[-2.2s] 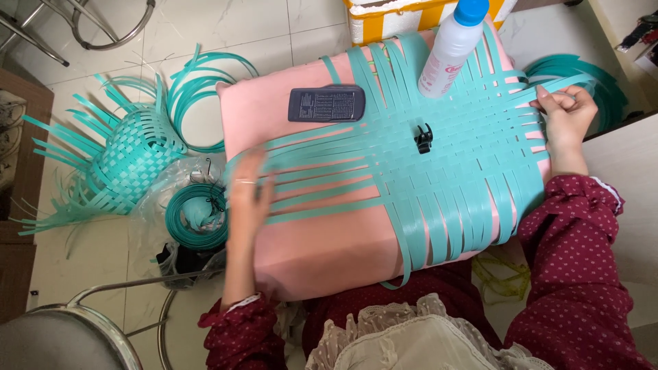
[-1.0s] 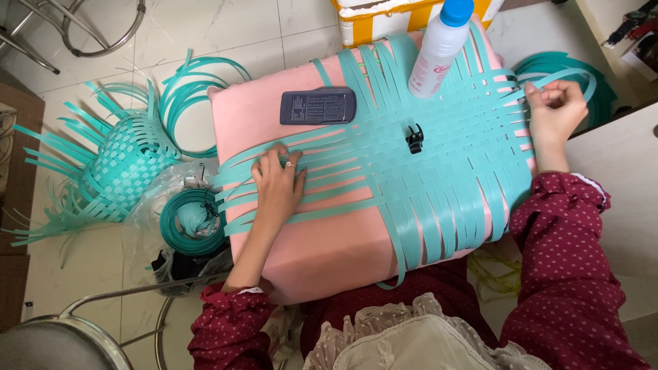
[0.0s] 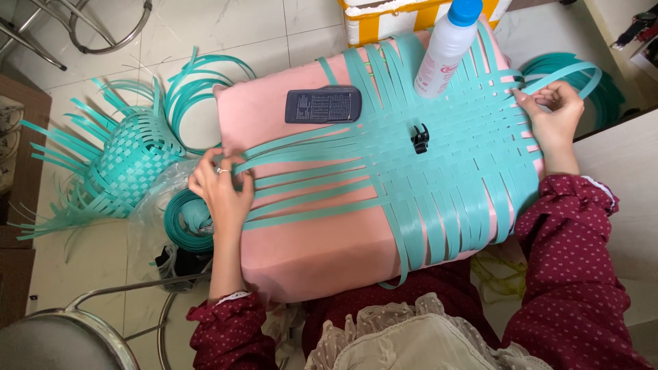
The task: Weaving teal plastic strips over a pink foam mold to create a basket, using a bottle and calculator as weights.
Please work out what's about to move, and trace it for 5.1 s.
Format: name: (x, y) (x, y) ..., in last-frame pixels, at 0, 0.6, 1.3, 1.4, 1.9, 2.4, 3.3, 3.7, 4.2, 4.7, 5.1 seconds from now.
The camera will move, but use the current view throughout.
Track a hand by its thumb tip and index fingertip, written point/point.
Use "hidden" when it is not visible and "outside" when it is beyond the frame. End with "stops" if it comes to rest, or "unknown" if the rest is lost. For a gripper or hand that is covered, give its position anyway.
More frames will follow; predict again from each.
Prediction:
left hand: (244, 171)/(241, 166) (215, 188)/(213, 185) (224, 180)/(218, 173) (222, 178)/(217, 171) (218, 172)/(208, 175) (216, 180)/(204, 180) (291, 178)/(289, 165) (262, 174)/(256, 178) (220, 182)/(211, 176) (290, 159)/(286, 159) (241, 176)/(234, 180)

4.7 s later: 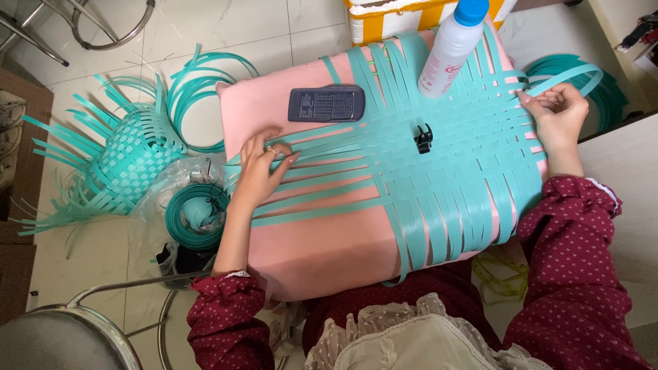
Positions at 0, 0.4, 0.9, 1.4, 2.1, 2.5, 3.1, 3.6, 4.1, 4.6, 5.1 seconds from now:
long teal plastic strip: (544, 86) (545, 86) (541, 85) (548, 85) (554, 83) (550, 83) (567, 112) (552, 85) (555, 94) stops
left hand: (292, 158)/(288, 159) (244, 175)/(236, 179) (220, 187)/(219, 187) (217, 185)/(215, 185) (206, 177)/(188, 200) (203, 173)/(195, 181) (196, 180)/(199, 191) (197, 181)/(202, 195) (196, 182)/(202, 197) (207, 180)/(195, 185) (446, 159)/(427, 95)
right hand: (518, 93)/(541, 100) (519, 94)/(542, 100) (517, 93)/(541, 99) (526, 91)/(545, 100) (527, 89)/(544, 95) (514, 96)/(542, 90) (519, 99)/(530, 105) (512, 101)/(527, 97) (508, 103)/(519, 103) (511, 101)/(518, 95) (513, 101)/(521, 85)

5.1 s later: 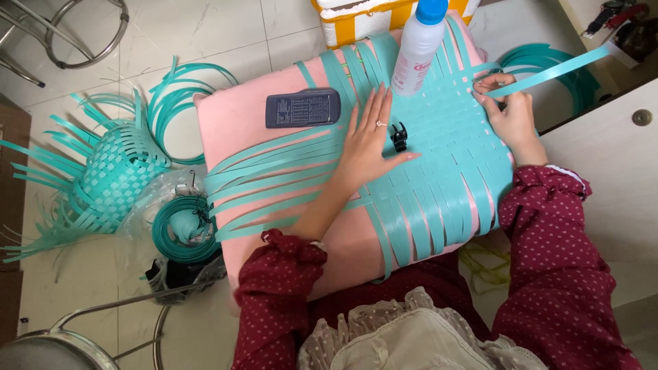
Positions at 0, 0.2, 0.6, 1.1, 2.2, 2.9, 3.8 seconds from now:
left hand: (416, 156)/(393, 95) (412, 163)/(392, 107) (409, 162)/(388, 110) (408, 162)/(388, 111) (214, 166)/(187, 174) (184, 181)/(195, 180) (196, 176)/(181, 175)
right hand: (478, 95)/(483, 80) (478, 94)/(483, 80) (484, 89)/(484, 72) (490, 85)/(501, 58) (484, 85)/(508, 58) (482, 86)/(505, 60) (481, 87)/(504, 61)

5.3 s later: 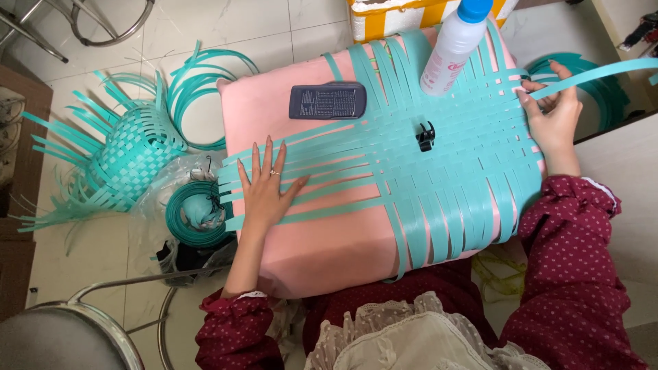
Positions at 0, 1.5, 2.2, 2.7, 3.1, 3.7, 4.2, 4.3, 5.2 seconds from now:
left hand: (305, 180)/(283, 144) (305, 185)/(263, 154) (306, 189)/(259, 160) (312, 196)/(259, 151) (312, 196)/(258, 152) (314, 199)/(258, 151) (304, 195)/(263, 151) (281, 184)/(254, 156) (237, 153)/(212, 177)
right hand: (519, 90)/(548, 64) (517, 91)/(546, 64) (517, 91)/(546, 65) (518, 90)/(545, 65) (517, 91)/(545, 65) (517, 90)/(546, 64) (518, 92)/(561, 61) stops

